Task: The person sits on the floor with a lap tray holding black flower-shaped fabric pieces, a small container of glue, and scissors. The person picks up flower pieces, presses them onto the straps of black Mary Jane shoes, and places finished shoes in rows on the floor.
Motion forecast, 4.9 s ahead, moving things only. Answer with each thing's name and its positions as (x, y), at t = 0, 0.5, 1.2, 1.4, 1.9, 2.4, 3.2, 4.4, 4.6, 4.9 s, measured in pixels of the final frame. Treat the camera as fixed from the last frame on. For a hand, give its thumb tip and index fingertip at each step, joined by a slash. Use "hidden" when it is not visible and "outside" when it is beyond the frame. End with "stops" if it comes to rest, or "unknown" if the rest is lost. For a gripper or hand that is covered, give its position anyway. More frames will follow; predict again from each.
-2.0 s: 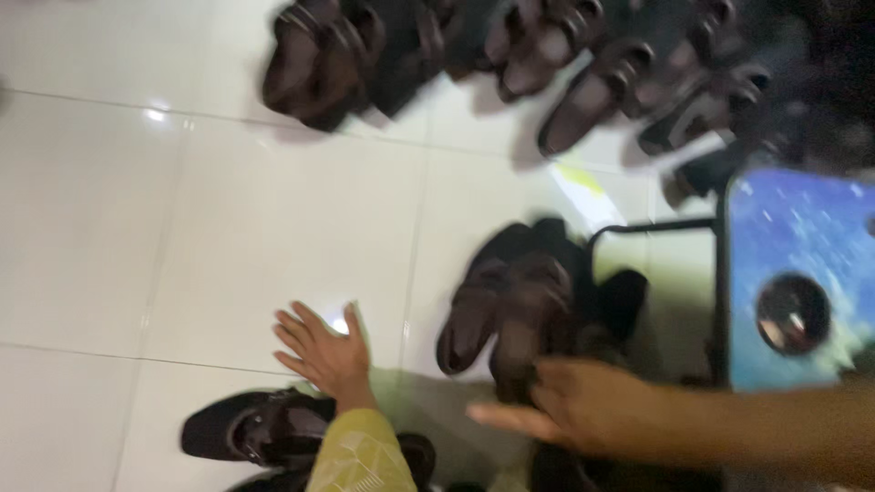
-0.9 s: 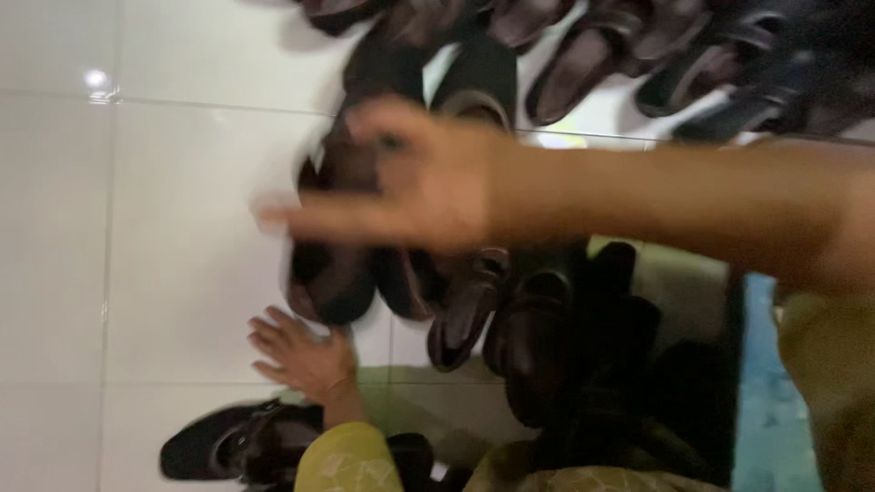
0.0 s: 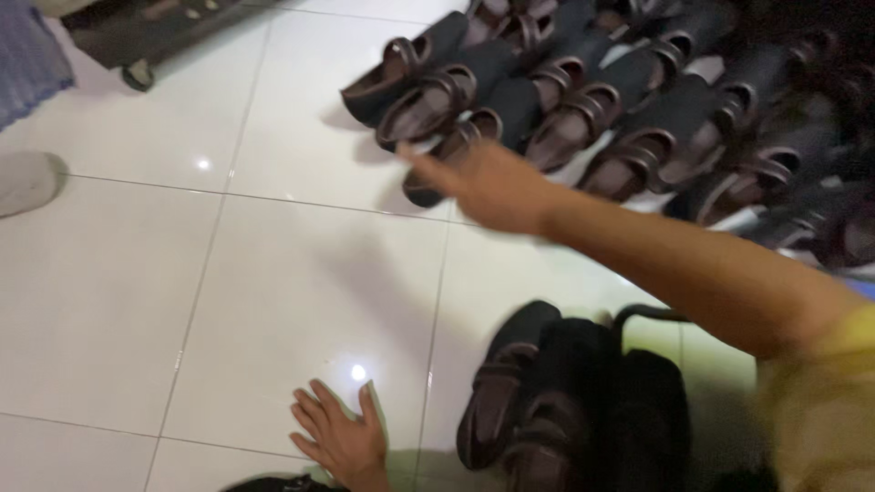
black Mary Jane shoe: (403, 66) (403, 66) (384, 64) (371, 82) (371, 82) (371, 82) (410, 135) (572, 421) (572, 421) (546, 413)
pair of black strap shoes: (458, 116) (458, 116) (445, 114) (445, 125) (510, 314) (493, 412) (469, 413) (469, 413) (490, 411) (549, 450)
left hand: (366, 373)/(301, 366) (370, 371)/(303, 368) (373, 379)/(307, 376) (368, 375)/(302, 372) (368, 377)/(304, 375) (368, 384)/(307, 379) (367, 369)/(297, 365) (388, 361)/(378, 370) (507, 421)/(461, 404) (514, 424)/(476, 401)
right hand: (465, 200)/(398, 154) (415, 136)/(333, 106) (392, 136)/(322, 90) (404, 151)/(326, 111) (499, 342)/(415, 330) (503, 356)/(414, 298) (412, 146)/(330, 106) outside outside outside

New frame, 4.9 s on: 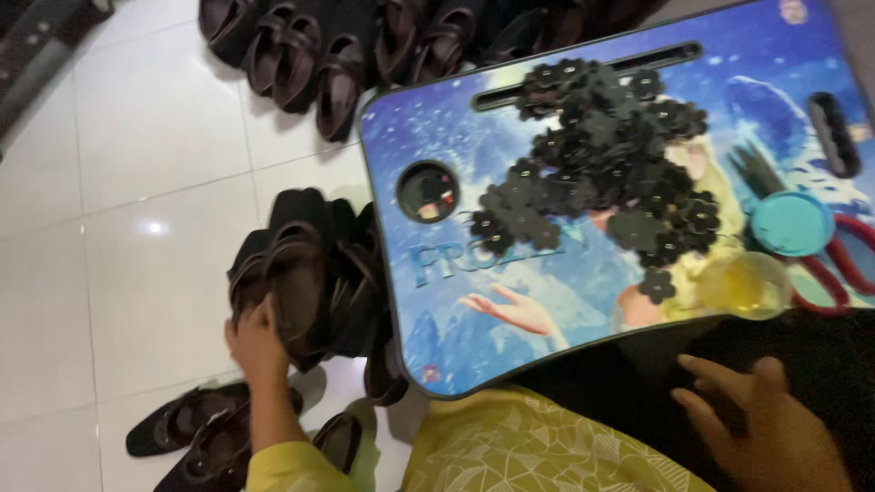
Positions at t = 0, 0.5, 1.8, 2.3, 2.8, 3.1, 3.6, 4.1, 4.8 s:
black Mary Jane shoe: (298, 271) (297, 277) (438, 146) stops
left hand: (270, 283)/(268, 285) (256, 260)/(243, 270) (302, 224)/(254, 200) (420, 409)/(377, 398) (413, 386)/(374, 350) (427, 387)/(387, 353) (411, 371)/(375, 347) (408, 369)/(379, 352) (428, 406)/(405, 374)
right hand: (696, 415)/(708, 375) (704, 388)/(744, 340) (540, 301)/(547, 255) (515, 251)/(499, 192) (371, 358)/(299, 331) (353, 351)/(295, 318) (347, 351)/(285, 327) (340, 389)/(289, 374) (721, 340)/outside

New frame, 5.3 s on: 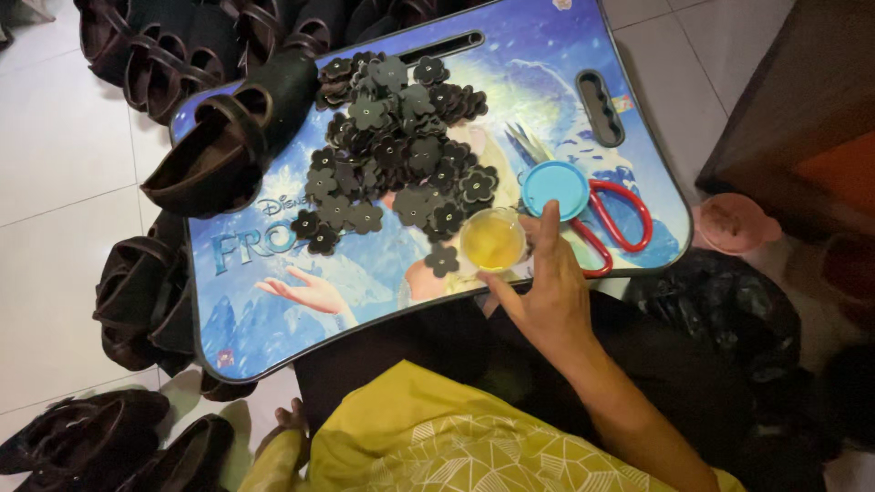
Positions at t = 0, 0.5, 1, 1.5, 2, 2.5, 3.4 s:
black fabric flower piece: (442, 260) (442, 260) (442, 260) (442, 260) (443, 270) (446, 271) (411, 296)
left hand: (325, 409)/(302, 373) (309, 418)/(303, 385) (230, 356)/(227, 337) (447, 290)/(440, 254) (449, 289)/(443, 256) (441, 268)/(438, 259) (399, 301)/(393, 242)
right hand: (487, 275)/(562, 201) (490, 284)/(569, 225) (494, 293)/(520, 243) (472, 299)/(488, 245) (466, 312)/(503, 270) (465, 339)/(490, 303) (444, 337)/(409, 306)

